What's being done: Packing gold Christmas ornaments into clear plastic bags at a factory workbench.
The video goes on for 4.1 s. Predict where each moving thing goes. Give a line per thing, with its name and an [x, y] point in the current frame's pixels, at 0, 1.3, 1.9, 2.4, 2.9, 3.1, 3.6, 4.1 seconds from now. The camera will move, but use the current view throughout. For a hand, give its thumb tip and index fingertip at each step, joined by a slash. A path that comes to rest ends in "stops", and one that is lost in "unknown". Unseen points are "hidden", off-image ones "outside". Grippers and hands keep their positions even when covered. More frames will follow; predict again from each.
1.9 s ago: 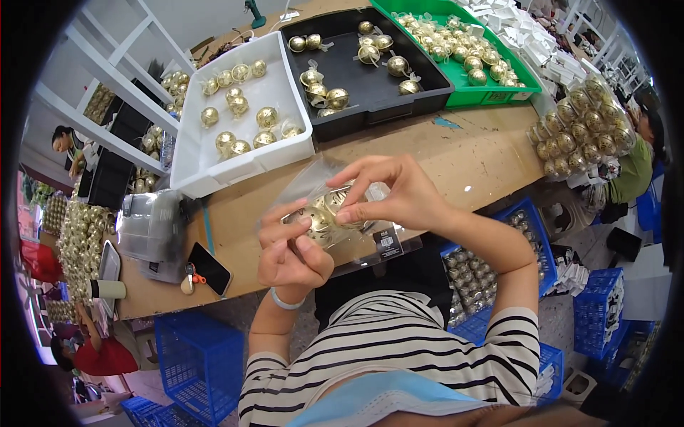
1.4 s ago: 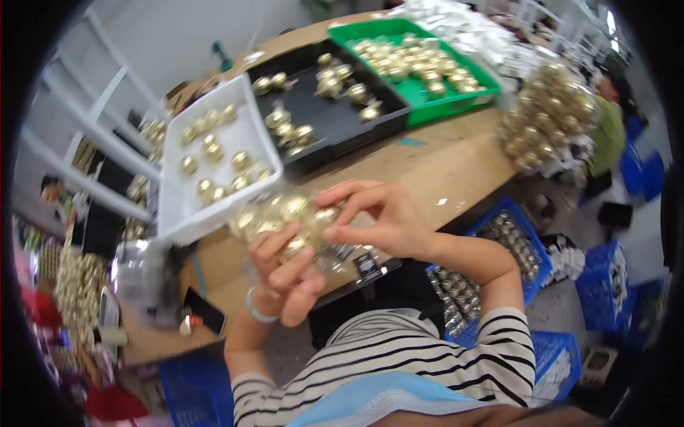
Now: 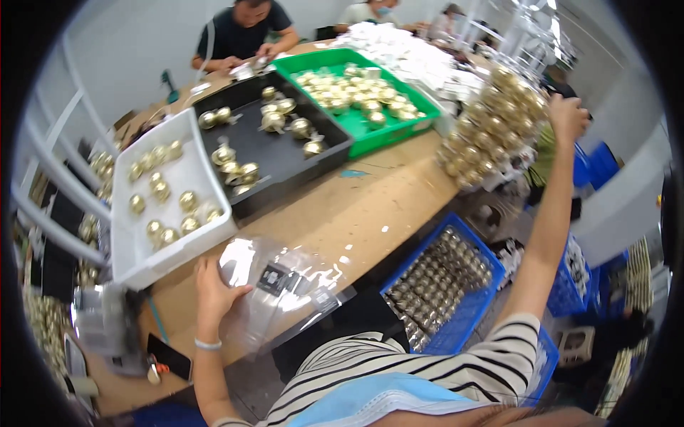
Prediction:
clear plastic box with black label: [260, 288] [290, 286] [275, 291] [266, 286] [263, 284] [261, 291] [264, 290] [260, 294]
left hand: [247, 288]/[222, 260] [297, 312]/[276, 276] [264, 286]/[240, 264] [241, 303]/[222, 276] [253, 292]/[237, 292] [257, 307]/[240, 300] [224, 285]/[234, 287] [259, 315]/[226, 307]
right hand: [555, 94]/[568, 102] [315, 282]/[322, 280] [286, 296]/[291, 256] [278, 308]/[279, 269] [288, 302]/[256, 253] [285, 324]/[271, 283] [274, 271]/[275, 279] [276, 300]/[275, 286]

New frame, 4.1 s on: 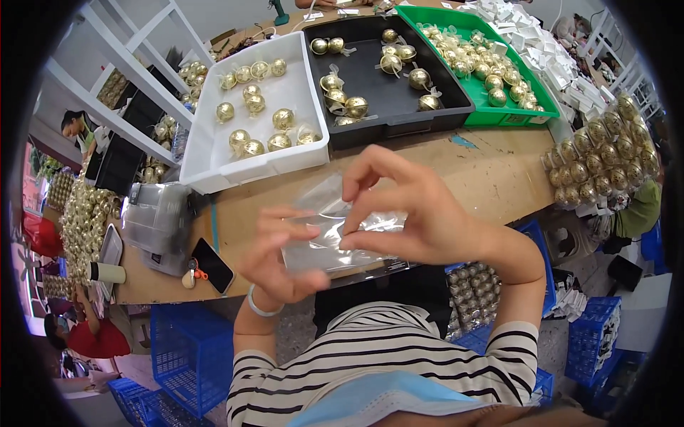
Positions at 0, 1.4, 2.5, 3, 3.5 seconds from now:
clear plastic box with black label: [337, 237] [341, 237] [341, 221] [350, 220] [339, 220]
gold ball ornament: [283, 120] [283, 120] [351, 118] [406, 206] [326, 212]
left hand: [327, 258]/[294, 241] [367, 277]/[320, 273] [343, 262]/[343, 225] [348, 258]/[340, 217] [349, 260]/[342, 218]
right hand: [351, 248]/[356, 233] [363, 253]/[338, 208] [355, 106]/[333, 101] [404, 221]/[403, 193] [344, 229]/[337, 204]

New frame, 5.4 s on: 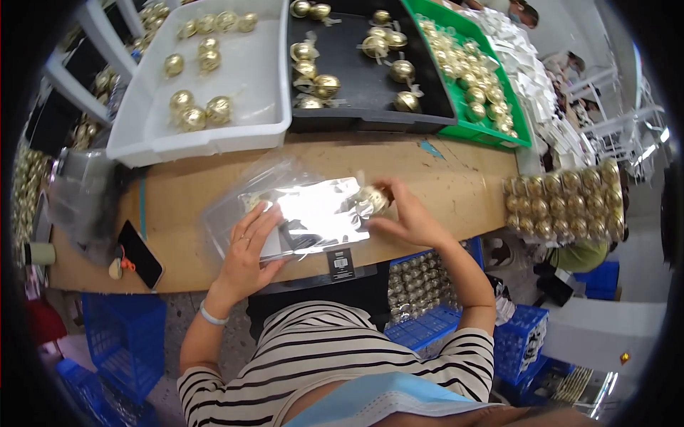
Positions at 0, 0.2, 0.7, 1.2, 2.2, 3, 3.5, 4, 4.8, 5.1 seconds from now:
gold ball ornament: [371, 201] [308, 236] [283, 240] hidden hidden hidden hidden hidden hidden hidden
gold ball ornament: [406, 101] [406, 101] [406, 101] [405, 87] [296, 197] [292, 197] [292, 197] [292, 197] hidden hidden
gold ball ornament: [326, 85] [326, 85] [326, 85] [326, 85] [326, 85] [376, 77] [378, 192] [303, 233] stops
gold ball ornament: [476, 111] [476, 111] [476, 111] [476, 111] [476, 111] [476, 111] [476, 111] [476, 111] [475, 113] [436, 156]
left hand: [281, 256]/[277, 212] [284, 259]/[280, 217] [287, 261]/[296, 223] [289, 261]/[296, 223] [290, 255]/[309, 218] [293, 260]/[309, 223] [291, 255]/[303, 215] [284, 260]/[302, 227] [304, 262]/[310, 226] [305, 255]/[315, 215]
right hand: [371, 223]/[373, 182] [322, 251]/[307, 220] [328, 245]/[312, 233] [389, 96]/[407, 85] [311, 208]/[311, 179] [372, 96]/[373, 59] [377, 207]/[386, 171] [311, 245]/[300, 222] [460, 125]/[477, 102] [418, 175]/[440, 146]

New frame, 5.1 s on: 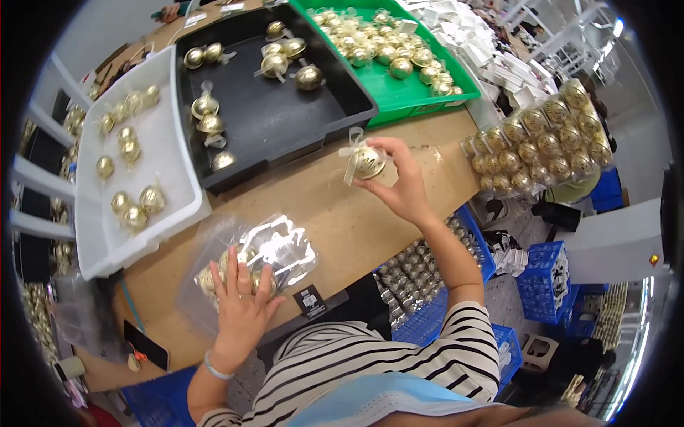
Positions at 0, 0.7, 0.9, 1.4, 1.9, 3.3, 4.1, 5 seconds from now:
clear plastic box with black label: [260, 262] [252, 259] [259, 257] [260, 260] [262, 264] [241, 331] [226, 338] [234, 372]
gold ball ornament: [367, 161] [261, 240] [261, 240] [261, 240] [261, 240] hidden hidden hidden
gold ball ornament: [401, 68] [401, 68] [407, 68] [398, 100] [299, 231] hidden hidden hidden
left hand: [279, 301]/[268, 265] [275, 298]/[269, 259] [275, 297]/[271, 260] [276, 299]/[271, 261] [276, 290]/[266, 253] [244, 330]/[205, 314] [246, 331]/[193, 330] [229, 333]/[194, 336]
right hand: [360, 184]/[371, 145] [351, 148]/[351, 137] [400, 66]/[415, 54] [392, 119]/[406, 87] [313, 247]/[303, 215] [226, 300]/[220, 282] [266, 311]/[237, 297] [274, 324]/[270, 319]

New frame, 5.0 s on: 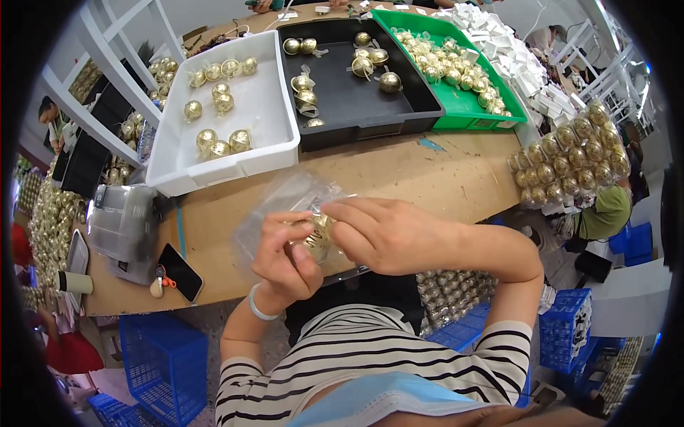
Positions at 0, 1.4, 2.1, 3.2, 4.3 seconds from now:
clear plastic box with black label: [318, 235] [402, 240] [503, 181] stops
clear plastic box with black label: hidden hidden [303, 237] [327, 234] [331, 244]
left hand: [299, 240]/[279, 215] [369, 234]/[381, 223] [290, 229]/[260, 198] [345, 255]/[354, 236] [320, 246]/[316, 185]
right hand: [343, 241]/[345, 229] [392, 242]/[378, 211] [520, 192]/[529, 197] [359, 256]/[341, 240] [337, 226]/[361, 161]

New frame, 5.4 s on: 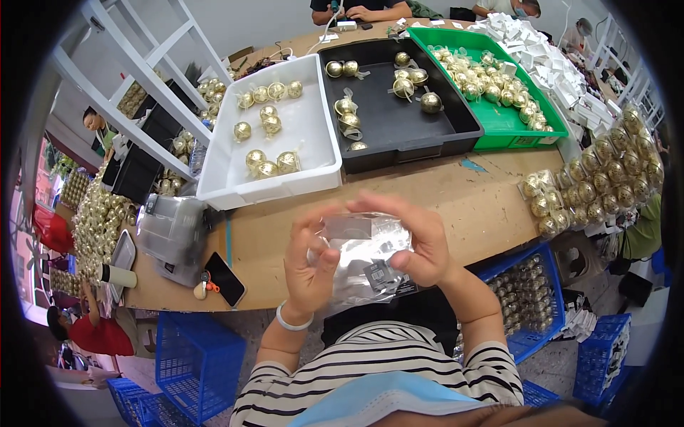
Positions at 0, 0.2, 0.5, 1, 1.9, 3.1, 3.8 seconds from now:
clear plastic box with black label: [361, 254] [359, 261] [357, 260] [362, 277] [332, 250] [353, 253] [379, 242]
gold ball ornament: [289, 162] [289, 162] [289, 162] [289, 162] [289, 162] [286, 168] [443, 213]
left hand: [337, 244]/[330, 243] [336, 261]/[327, 255] [333, 273]/[329, 249] [317, 254]/[320, 260] [359, 274]/[330, 295] [331, 255]/[309, 247] [367, 278]/[374, 245]
right hand: [393, 278]/[359, 203] [374, 291]/[360, 235] [373, 287]/[367, 244] [376, 275]/[383, 266] [371, 258]/[369, 250] [279, 171]/[294, 154] [437, 236]/[451, 191]

